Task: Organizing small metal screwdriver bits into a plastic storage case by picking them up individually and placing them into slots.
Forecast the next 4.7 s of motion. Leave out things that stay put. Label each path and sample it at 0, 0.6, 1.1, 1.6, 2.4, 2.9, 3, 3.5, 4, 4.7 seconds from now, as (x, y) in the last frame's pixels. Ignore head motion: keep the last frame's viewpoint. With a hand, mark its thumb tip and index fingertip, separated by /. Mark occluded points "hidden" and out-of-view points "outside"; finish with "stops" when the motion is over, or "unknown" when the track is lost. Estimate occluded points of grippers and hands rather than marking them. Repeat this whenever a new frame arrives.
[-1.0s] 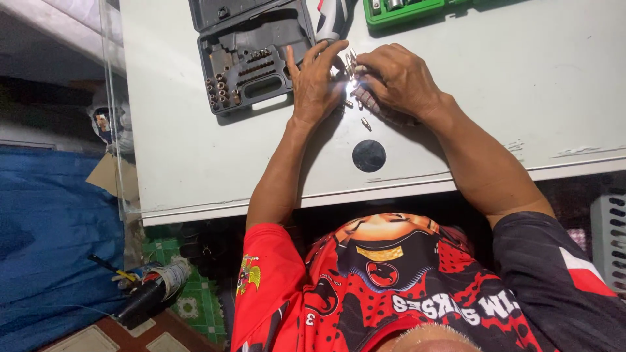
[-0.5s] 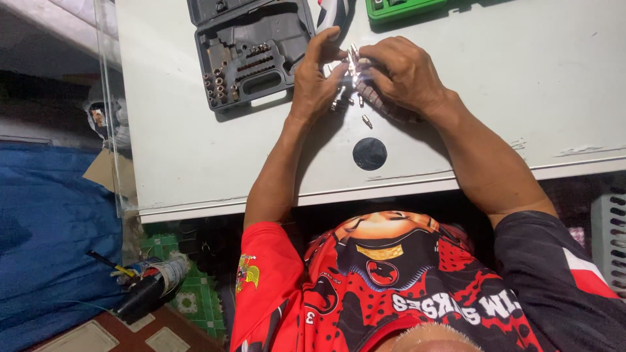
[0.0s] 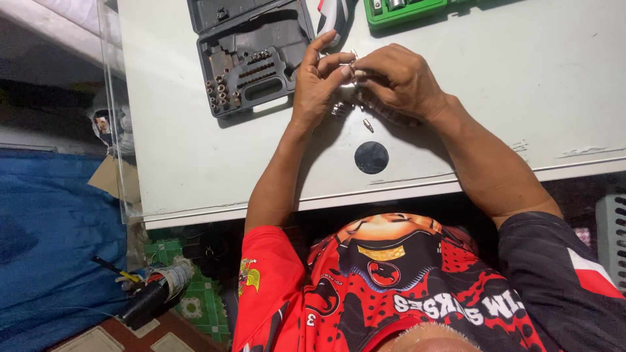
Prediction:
checkered cloth rag: (378, 102) (378, 96) (383, 91) (384, 90) (383, 88) (385, 91) (385, 93) stops
small metal screwdriver bit: (353, 66) (355, 63) (356, 63) (358, 57) (363, 57) (365, 57) (365, 58) (362, 59) stops
left hand: (349, 69)/(333, 34) (351, 71)/(334, 33) (346, 68)/(333, 34) (352, 66)/(340, 30) (357, 64)/(345, 35) (358, 65)/(346, 35) (358, 65)/(344, 35) (357, 65)/(340, 33) (358, 65)/(337, 32) (352, 61)/(349, 49)
right hand: (358, 79)/(356, 67) (367, 67)/(365, 53) (378, 58)/(372, 45) (376, 59)/(369, 45) (380, 52)/(371, 34) (373, 57)/(371, 45) (371, 59)/(371, 47) stops

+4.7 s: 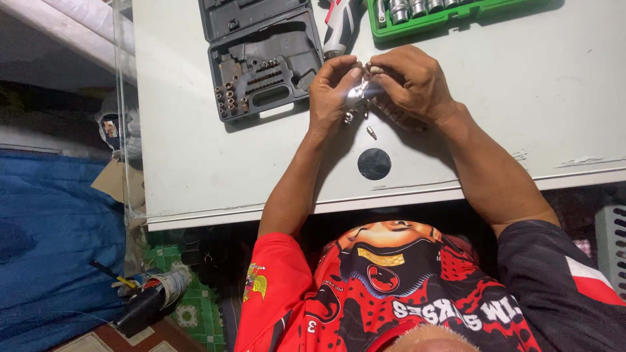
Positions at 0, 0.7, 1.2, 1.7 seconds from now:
left hand: (358, 72)/(355, 60) (357, 69)/(354, 61) (364, 82)/(360, 62) (364, 95)/(364, 69)
right hand: (375, 74)/(373, 61) (381, 70)/(377, 56) (375, 73)/(375, 63) (373, 66)/(380, 45)

